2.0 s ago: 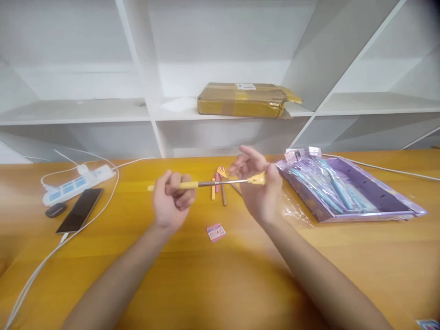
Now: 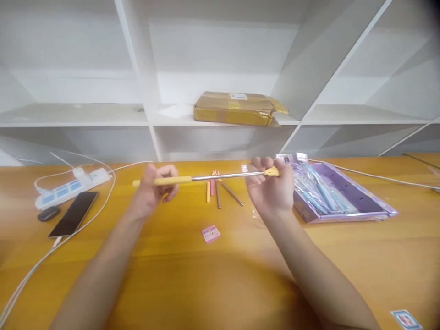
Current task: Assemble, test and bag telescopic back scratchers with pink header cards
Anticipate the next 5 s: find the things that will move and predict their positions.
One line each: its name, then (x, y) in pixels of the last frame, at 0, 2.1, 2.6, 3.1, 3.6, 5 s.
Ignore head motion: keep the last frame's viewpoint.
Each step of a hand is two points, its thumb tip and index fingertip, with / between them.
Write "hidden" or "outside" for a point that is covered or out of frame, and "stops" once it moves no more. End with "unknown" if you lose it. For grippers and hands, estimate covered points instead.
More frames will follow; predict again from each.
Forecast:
yellow telescopic back scratcher: (205, 178) (193, 158) (203, 162) (214, 187) (220, 214) (225, 166)
right hand: (276, 156)/(271, 169) (365, 146)/(355, 153) (357, 147)/(355, 155) (283, 163)/(263, 179) (285, 190)/(253, 216) (334, 144)/(329, 163)

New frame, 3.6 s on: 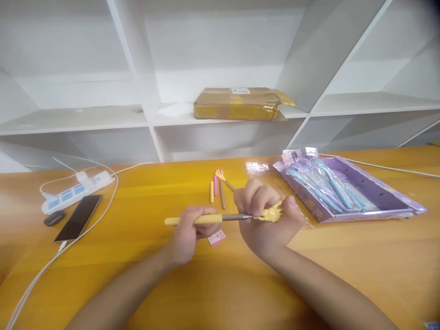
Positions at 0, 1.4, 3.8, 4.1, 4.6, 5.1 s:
yellow telescopic back scratcher: (223, 218) (226, 166) (239, 186) (210, 216) (214, 193) (262, 218)
left hand: (205, 207)/(195, 226) (140, 164)/(122, 183) (167, 182)/(159, 208) (198, 198)/(184, 218) (204, 191)/(201, 213) (226, 231)/(242, 246)
right hand: (296, 191)/(259, 221) (351, 136)/(345, 157) (347, 153)/(321, 178) (271, 199)/(244, 219) (257, 161)/(243, 186) (289, 156)/(279, 188)

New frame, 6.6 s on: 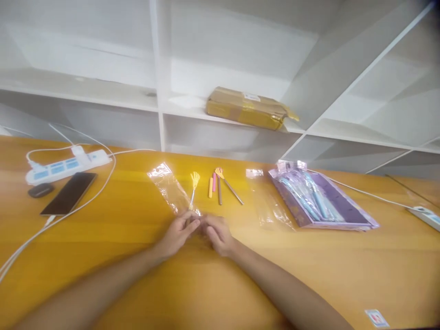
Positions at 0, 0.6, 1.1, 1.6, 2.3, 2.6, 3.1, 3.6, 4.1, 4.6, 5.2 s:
yellow telescopic back scratcher: (192, 200) (224, 206) (204, 214) (203, 213) (192, 201) (188, 204) (177, 198) (174, 202) (173, 201) (173, 201) (173, 196)
clear plastic bag: (175, 194) (197, 203) (161, 189) (167, 192) (173, 190) (167, 190) (158, 190) (161, 194) (167, 195) (172, 194) (175, 191)
left hand: (199, 220)/(201, 224) (200, 224)/(202, 228) (169, 191)/(171, 196) (173, 194)/(175, 199) (174, 194)/(173, 196) (183, 203)/(182, 204) (178, 197)/(177, 199) (186, 205)/(186, 206) (187, 205)/(187, 206) (194, 212)/(193, 210) (189, 205)/(188, 205)
right hand: (208, 225)/(202, 232) (226, 204)/(218, 210) (210, 219)/(206, 220) (208, 215)/(208, 223) (213, 208)/(210, 198) (211, 213)/(208, 202) (213, 205)/(211, 205) (208, 212)/(211, 212) (207, 213)/(212, 212) (205, 218)/(210, 215) (207, 221)/(204, 216)

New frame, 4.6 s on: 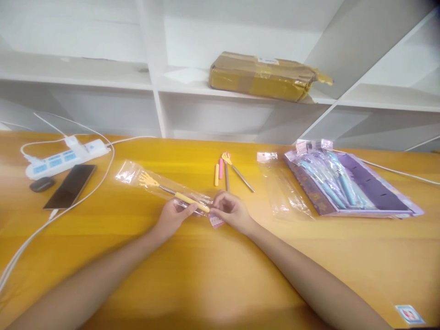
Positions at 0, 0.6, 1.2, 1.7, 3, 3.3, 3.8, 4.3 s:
yellow telescopic back scratcher: (174, 193) (174, 188) (185, 192) (185, 189) (187, 191) (189, 194) (191, 196) (198, 195)
clear plastic bag: (165, 190) (170, 185) (182, 189) (182, 186) (183, 184) (184, 184) (184, 184) (195, 188)
left hand: (197, 205)/(197, 202) (191, 197)/(191, 196) (196, 207)/(201, 197) (202, 218)/(204, 211) (204, 221)/(204, 215) (206, 226)/(210, 218) (209, 228)/(204, 229) (207, 224)/(206, 231)
right hand: (210, 211)/(216, 207) (212, 213)/(209, 209) (210, 225)/(206, 223) (209, 220)/(206, 216) (207, 220)/(212, 217) (207, 226)/(216, 224) (209, 220)/(215, 229) (211, 219)/(214, 229)

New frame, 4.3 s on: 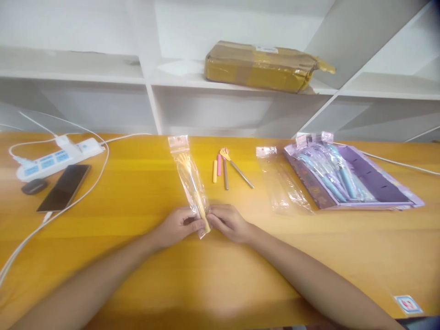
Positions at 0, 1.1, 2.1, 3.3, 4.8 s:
yellow telescopic back scratcher: (195, 193) (190, 189) (186, 192) (194, 253) (203, 286)
clear plastic bag: (192, 186) (184, 181) (180, 180) (197, 253) (206, 271)
left hand: (206, 223)/(204, 230) (211, 230)/(203, 228) (203, 224)/(201, 232) (183, 195)/(185, 195) (199, 214)/(200, 212)
right hand: (209, 218)/(213, 228) (209, 215)/(217, 223) (208, 219)/(207, 221) (221, 223)/(218, 207) (226, 228)/(212, 221)

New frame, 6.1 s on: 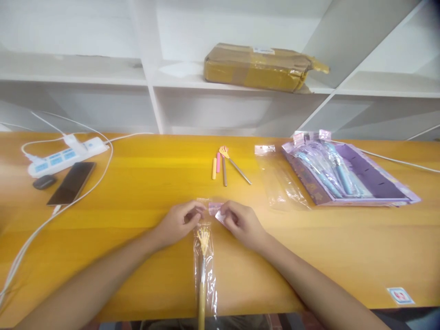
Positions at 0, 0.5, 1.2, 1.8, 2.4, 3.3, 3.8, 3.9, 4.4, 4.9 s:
left hand: (200, 215)/(206, 212) (197, 212)/(203, 202) (199, 218)/(210, 212) (198, 217)/(212, 206) (192, 214)/(213, 205) (193, 212)/(214, 203) (192, 212)/(214, 201) (191, 213)/(213, 201) (196, 221)/(217, 206) (211, 226)/(214, 220)
right hand: (226, 215)/(220, 217) (227, 210)/(229, 207) (222, 210)/(227, 207) (229, 209)/(226, 211) (225, 206)/(225, 206) (224, 214)/(218, 200) (224, 217)/(213, 207) (223, 217)/(215, 210) (221, 214)/(220, 206) (223, 220)/(220, 219)

